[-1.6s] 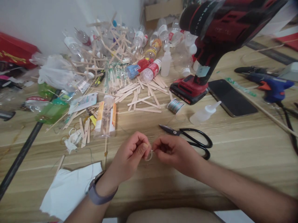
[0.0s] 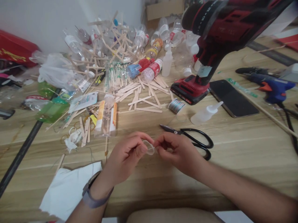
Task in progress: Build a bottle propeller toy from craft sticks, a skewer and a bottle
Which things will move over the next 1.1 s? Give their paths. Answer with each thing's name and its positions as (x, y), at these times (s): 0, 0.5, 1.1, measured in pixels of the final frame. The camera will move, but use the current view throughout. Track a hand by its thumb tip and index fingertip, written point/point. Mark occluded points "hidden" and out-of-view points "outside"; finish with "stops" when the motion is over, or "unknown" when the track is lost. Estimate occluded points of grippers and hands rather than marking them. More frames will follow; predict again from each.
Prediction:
white rubber band loop: (149, 147) (149, 167) (151, 178)
left hand: (147, 143)/(144, 158) (151, 148)/(143, 162) (152, 151)/(142, 166)
right hand: (159, 149)/(155, 151) (157, 162)/(153, 162) (154, 167)/(155, 166)

